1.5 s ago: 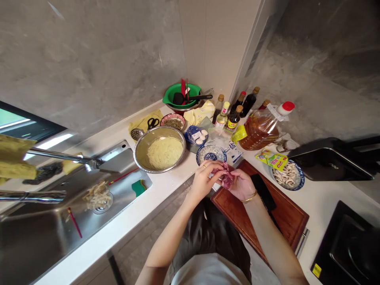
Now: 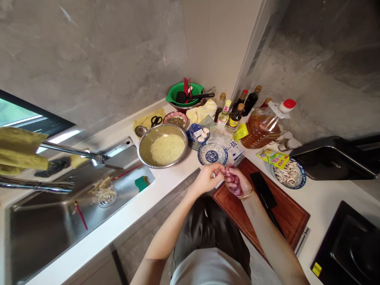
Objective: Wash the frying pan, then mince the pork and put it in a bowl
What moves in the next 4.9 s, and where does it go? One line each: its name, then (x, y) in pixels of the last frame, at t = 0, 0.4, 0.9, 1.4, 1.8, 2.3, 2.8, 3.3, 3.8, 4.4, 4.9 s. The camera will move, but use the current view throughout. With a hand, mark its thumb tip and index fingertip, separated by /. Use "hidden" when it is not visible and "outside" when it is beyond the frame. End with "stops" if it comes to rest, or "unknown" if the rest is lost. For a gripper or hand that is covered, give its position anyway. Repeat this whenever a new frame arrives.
raw pork chunks: (232, 181) (241, 182) (228, 172) (224, 182) (224, 176) (227, 175) (203, 181) (193, 189) (201, 179) (208, 179) (210, 177)
left hand: (221, 174)/(225, 174) (218, 166)/(220, 171) (181, 164)/(182, 163) (204, 161)/(208, 156) (214, 180)/(220, 177) (218, 177)/(219, 175) (194, 186)/(198, 183) (183, 183)/(184, 183) (193, 185)/(195, 181) (196, 174)/(200, 170) (203, 175)/(203, 174)
right hand: (228, 168)/(228, 171) (241, 163)/(242, 164) (231, 159)/(226, 158) (217, 170)/(213, 170) (217, 186)/(217, 166) (219, 180)/(220, 174) (195, 187)/(198, 190) (186, 186)/(187, 186) (196, 181)/(194, 178) (202, 179)/(204, 175) (205, 174)/(205, 174)

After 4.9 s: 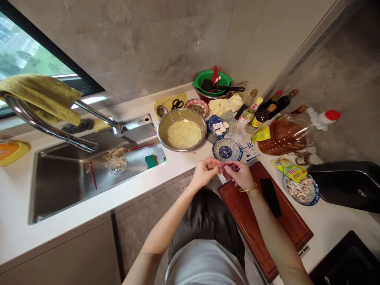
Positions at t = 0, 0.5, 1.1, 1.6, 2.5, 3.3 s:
raw pork chunks: (229, 170) (228, 174) (233, 175) (229, 172) (224, 181) (220, 177)
left hand: (223, 167)/(222, 166) (221, 167)/(222, 165) (215, 167)/(216, 166) (208, 167)/(209, 166) (216, 174)/(218, 168) (217, 176)/(219, 172)
right hand: (224, 166)/(222, 166) (224, 166)/(224, 167) (232, 162)/(231, 160) (231, 162)/(229, 160) (222, 166)/(217, 175) (217, 170)/(217, 173)

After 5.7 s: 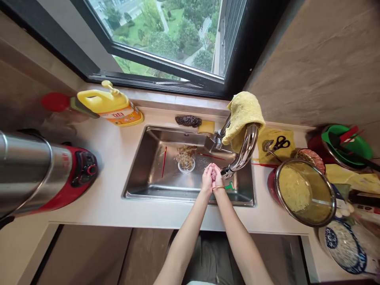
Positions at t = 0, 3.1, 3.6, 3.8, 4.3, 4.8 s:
raw pork chunks: (213, 174) hidden (234, 185) (229, 188) (229, 184) (322, 277)
left hand: (211, 166)/(212, 164) (225, 154)/(224, 158) (225, 155)/(226, 159) (225, 176)/(231, 178) (227, 181)/(233, 181) (308, 262)/(304, 252)

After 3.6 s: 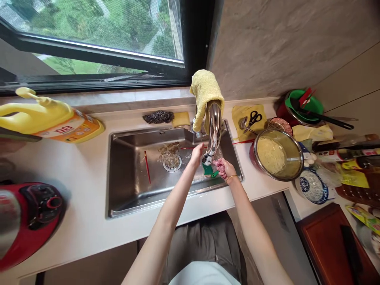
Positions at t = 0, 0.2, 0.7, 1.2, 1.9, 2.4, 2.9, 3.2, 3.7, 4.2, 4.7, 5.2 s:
raw pork chunks: (220, 168) (216, 172) (214, 169) (300, 217) (354, 251) (342, 245) stops
black cleaver: (351, 251) (351, 251) (351, 251) (351, 251) (345, 245) (357, 259) (362, 270) (365, 277) (356, 277) stops
small piece of raw pork: hidden hidden hidden hidden hidden hidden (370, 249) (369, 272) (366, 269) (372, 275) (361, 269) (364, 271)
left hand: (205, 143)/(207, 146) (210, 162)/(216, 163) (213, 167)/(218, 165) (289, 210)/(286, 203) (352, 254)/(352, 248) (336, 238)/(337, 234) (371, 255)/(365, 247) (367, 274)/(368, 272) (368, 270)/(361, 268) (370, 270)/(367, 274) (357, 263)/(358, 272) (358, 272)/(358, 259)
right hand: (221, 156)/(218, 162) (219, 159)/(215, 164) (217, 162)/(213, 166) (315, 213)/(298, 209) (354, 277)/(354, 272) outside unknown

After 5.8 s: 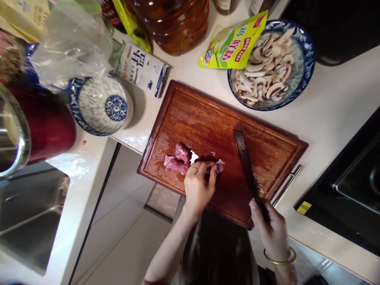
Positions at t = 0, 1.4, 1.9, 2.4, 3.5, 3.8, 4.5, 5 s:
black cleaver: (245, 162) hidden (241, 162) (231, 163) (242, 164) (227, 167) (217, 166) (215, 164)
small piece of raw pork: (218, 166) (215, 169) (218, 165) (239, 159) stops
left hand: (215, 168)/(214, 165) (211, 176)/(208, 168) (221, 169)/(219, 165) (180, 158)/(180, 153) (197, 168)/(197, 162) (200, 165)/(199, 164) (199, 164)/(199, 162) (194, 166)/(194, 166)

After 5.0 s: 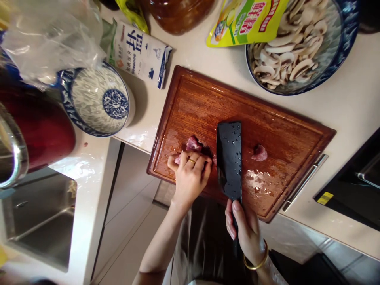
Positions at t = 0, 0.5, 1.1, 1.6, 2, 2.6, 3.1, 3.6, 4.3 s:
black cleaver: (230, 159) (252, 157) (257, 156) (261, 156) (255, 156) (236, 160) (232, 161) (251, 159) (255, 159)
small piece of raw pork: (214, 160) (217, 162) (222, 161) (227, 160) (224, 160) (220, 161) (218, 161) (223, 159) (221, 159)
left hand: (209, 162)/(208, 162) (177, 155)/(176, 153) (220, 164)/(222, 164) (225, 165)/(225, 158) (220, 164)/(222, 159) (217, 163)/(218, 163) (197, 161)/(195, 162) (221, 167)/(219, 155) (215, 167)/(219, 164)
right hand: (234, 203)/(231, 220) (249, 204)/(240, 212) (253, 205)/(244, 211) (256, 204)/(248, 208) (254, 205)/(245, 212) (239, 208)/(233, 221) (235, 208)/(225, 213) (247, 209)/(238, 213) (251, 209)/(242, 213)

